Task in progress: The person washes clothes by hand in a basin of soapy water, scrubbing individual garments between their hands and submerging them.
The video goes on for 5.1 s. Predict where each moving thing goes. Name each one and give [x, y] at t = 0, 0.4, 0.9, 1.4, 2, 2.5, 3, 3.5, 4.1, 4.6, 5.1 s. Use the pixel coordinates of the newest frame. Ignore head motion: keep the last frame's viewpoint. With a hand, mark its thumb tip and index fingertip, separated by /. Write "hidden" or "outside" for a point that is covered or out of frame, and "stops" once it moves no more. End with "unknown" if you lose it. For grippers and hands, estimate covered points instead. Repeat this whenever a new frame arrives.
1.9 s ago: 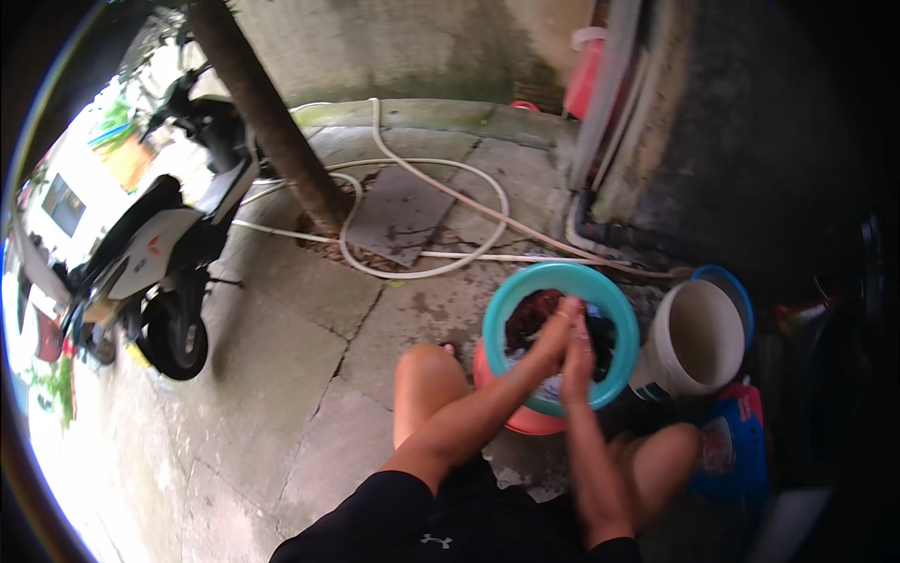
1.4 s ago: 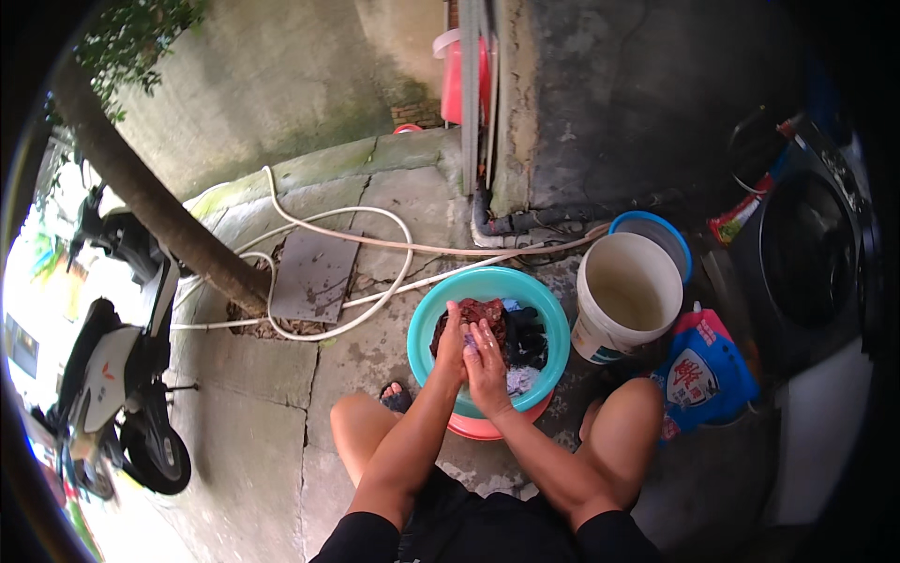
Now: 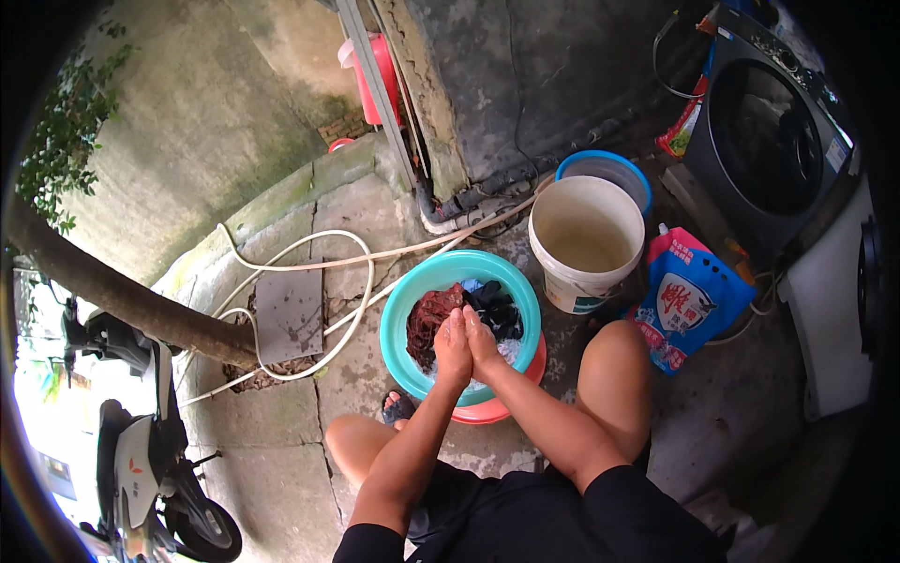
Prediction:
purple sock: hidden [462, 324] [445, 346] [471, 367] [463, 360] [465, 368] [451, 343] [484, 338] [500, 340] [471, 320] [471, 320]
left hand: [457, 312]/[470, 321] [444, 297]/[466, 291] [398, 316]/[400, 327] [479, 378]/[470, 369] [462, 340]/[452, 352] [454, 391]/[457, 383] [434, 328]/[443, 329] [483, 318]/[493, 313] [479, 302]/[499, 297] [444, 295]/[465, 289] [446, 293]/[467, 291]
right hand: [471, 307]/[453, 321] [466, 301]/[463, 314] [473, 341]/[477, 339] [473, 351]/[476, 335] [468, 342]/[469, 329] [455, 346]/[456, 335] [465, 311]/[456, 327] [478, 311]/[478, 301] [488, 305]/[483, 296] [470, 320]/[465, 304] [471, 327]/[467, 311]

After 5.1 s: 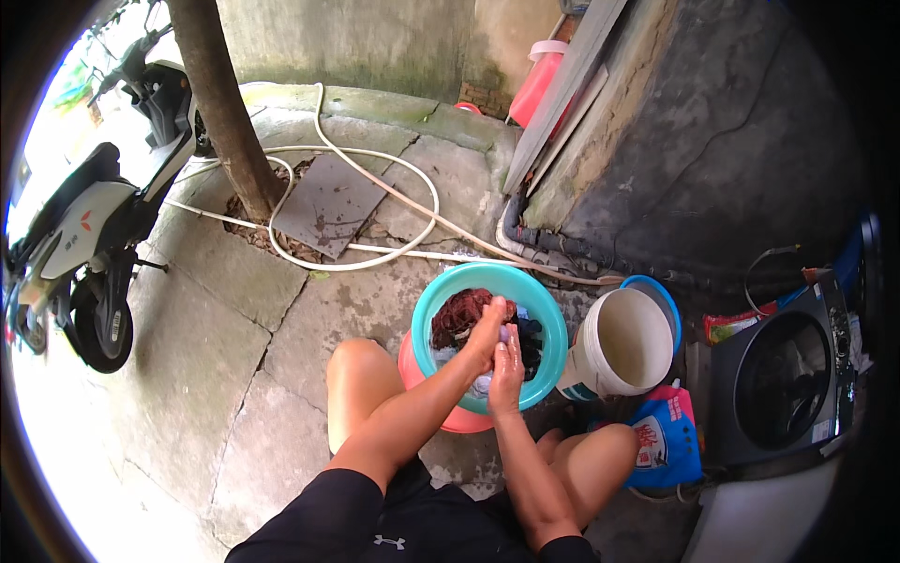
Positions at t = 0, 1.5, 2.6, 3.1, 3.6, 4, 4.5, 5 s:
purple sock: [503, 335] hidden [503, 332] [505, 332] [508, 329] [510, 327] [459, 365] [461, 366]
left hand: [500, 298]/[512, 309] [523, 334]/[534, 344] [501, 298]/[512, 305] [507, 306]/[510, 301] [517, 322]/[513, 338] [491, 295]/[494, 304] [451, 353]/[453, 342] [471, 349]/[464, 353]
right hand: [506, 342]/[507, 326] [518, 332]/[524, 312] [502, 331]/[503, 314] [506, 324]/[491, 308] [522, 322]/[497, 318] [499, 317]/[497, 314] [475, 378]/[482, 367] [459, 373]/[462, 372]

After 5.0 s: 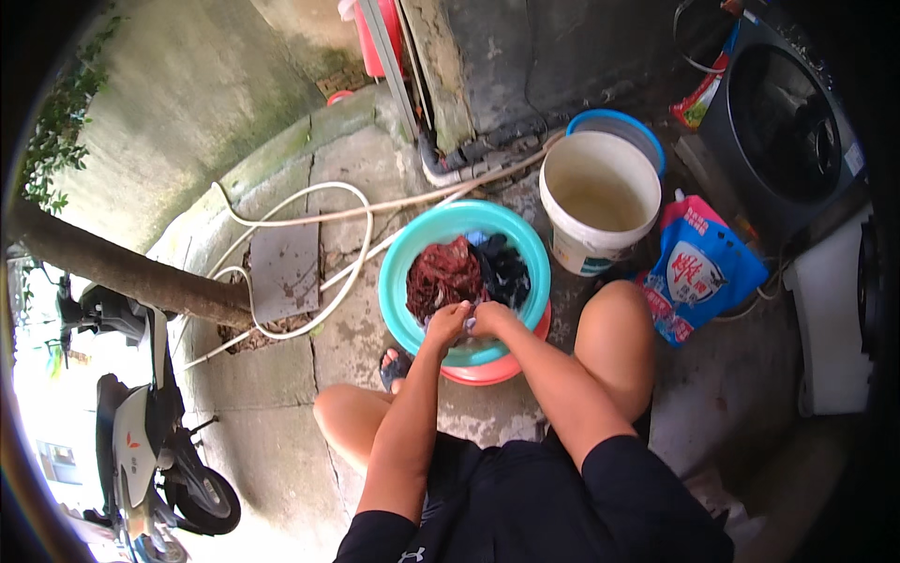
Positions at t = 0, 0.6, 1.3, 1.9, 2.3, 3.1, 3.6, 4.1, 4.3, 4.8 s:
pale lilac sock: hidden [466, 262] [445, 291] [479, 281] [470, 285] [463, 289] [482, 284] [470, 279] [455, 286] [466, 281]
left hand: [467, 302]/[468, 307] [458, 264]/[477, 260] [424, 265]/[447, 276] [473, 277]/[490, 268] [466, 278]/[486, 274] [457, 273]/[475, 264] [484, 276]/[483, 273] [452, 257]/[471, 267] [430, 251]/[454, 257] [465, 275]/[458, 258]
right hand: [475, 328]/[480, 324] [452, 266]/[468, 255] [435, 305]/[439, 280] [473, 273]/[472, 262] [473, 265]/[485, 249] [466, 268]/[464, 253] [486, 248]/[466, 270] [475, 268]/[468, 280] [459, 267]/[455, 274] [478, 267]/[478, 267]

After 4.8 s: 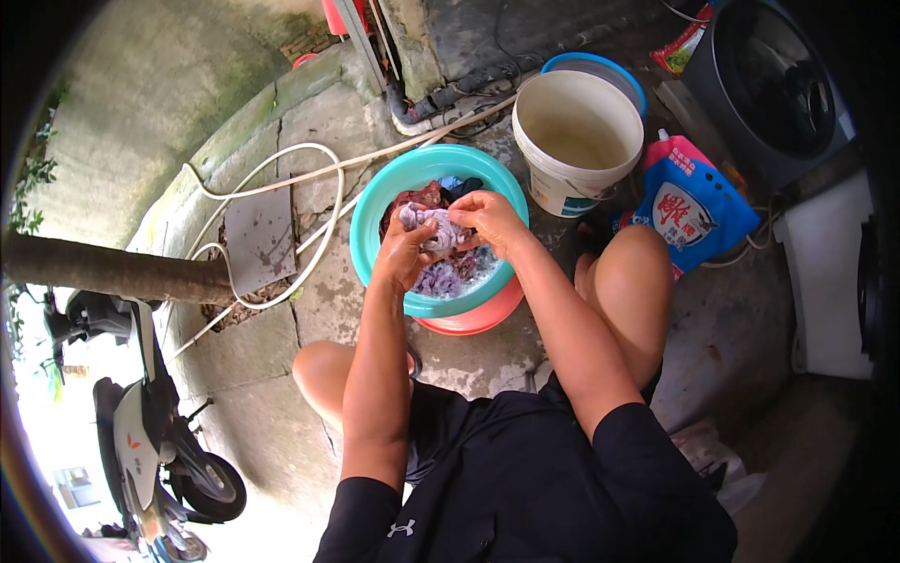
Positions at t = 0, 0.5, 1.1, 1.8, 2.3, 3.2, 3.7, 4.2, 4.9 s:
pale lilac sock: [437, 228] [441, 205] [471, 264] [458, 272] [393, 224] [410, 245] [468, 275] [468, 275] hidden
bundle of red, blue and black clothes: [433, 201] [433, 201] [433, 201] [433, 201] [433, 201] [433, 201] [425, 201] [427, 198] [372, 218]
left hand: [435, 221]/[427, 205] [381, 222]/[380, 224] [454, 286]/[461, 269] [451, 277]/[448, 276] [394, 216]/[425, 204] [409, 229]/[421, 231] [432, 245]/[408, 207] [429, 255]/[418, 232] [397, 206]/[394, 220]
right hand: [448, 212]/[449, 212] [507, 175]/[504, 176] [481, 238]/[471, 230] [473, 272]/[473, 270] [387, 241]/[405, 227] [421, 249]/[418, 240] [447, 252]/[438, 207] [468, 242]/[455, 217] [449, 202]/[442, 198]

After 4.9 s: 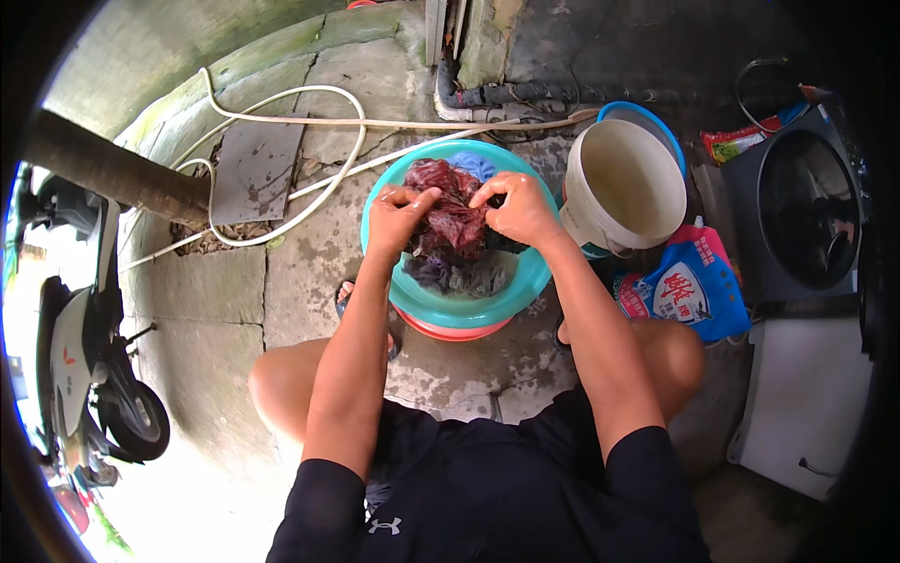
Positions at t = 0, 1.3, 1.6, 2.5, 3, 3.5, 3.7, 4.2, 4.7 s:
bundle of red, blue and black clothes: [453, 221] [453, 247] [454, 226] [455, 236] [465, 261] [442, 226] [456, 249] [460, 246] [467, 263]
left hand: [433, 193]/[422, 206] [447, 252]/[436, 243] [460, 219]/[445, 209] [457, 271]/[444, 213] [450, 252]/[441, 241] [439, 195]/[424, 180] [447, 220]/[434, 217] [467, 295]/[453, 222] [448, 253]/[445, 242]
right hand: [491, 211]/[485, 204] [476, 230]/[485, 212] [471, 195]/[486, 198] [464, 249]/[462, 208] [468, 236]/[474, 221] [481, 227]/[490, 204] [490, 236]/[502, 219] [471, 261]/[471, 218] [482, 247]/[485, 231]

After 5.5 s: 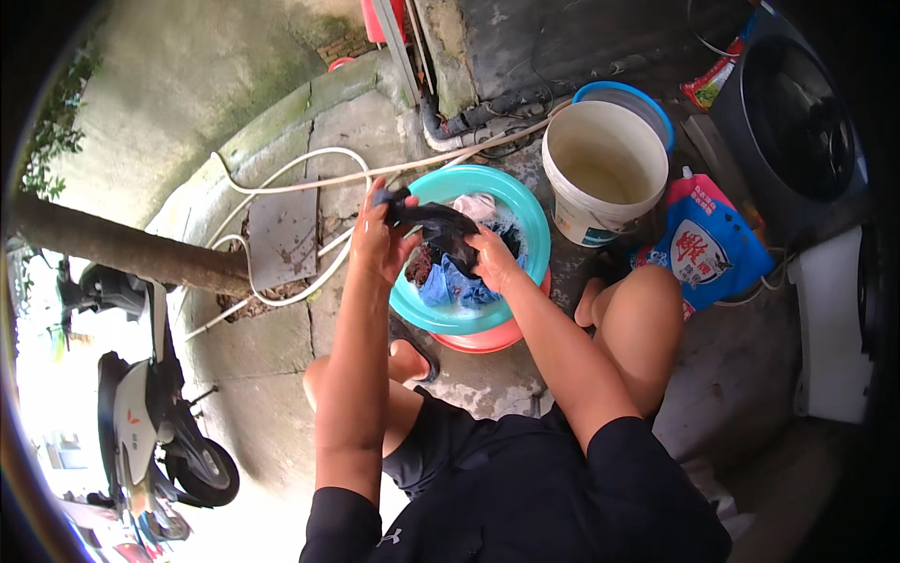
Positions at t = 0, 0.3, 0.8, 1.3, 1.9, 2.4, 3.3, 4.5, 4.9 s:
dark gray sock: [437, 225] [446, 245] [443, 237] [443, 243] [485, 250] [476, 264] [445, 245] [448, 258] [452, 262]
left hand: [388, 203]/[388, 180] [419, 219]/[443, 218] [425, 218]/[449, 211] [427, 225]/[450, 226] [478, 236]/[500, 233] [444, 231]/[476, 228] [425, 227]/[449, 221] [439, 220]/[461, 216] [440, 224]/[463, 218]
right hand: [464, 234]/[455, 229] [449, 229]/[445, 227] [443, 239]/[446, 223] [440, 253]/[446, 237] [487, 214]/[487, 205] [461, 228]/[460, 220] [445, 244]/[446, 228] [453, 232]/[453, 216] [454, 234]/[454, 216]

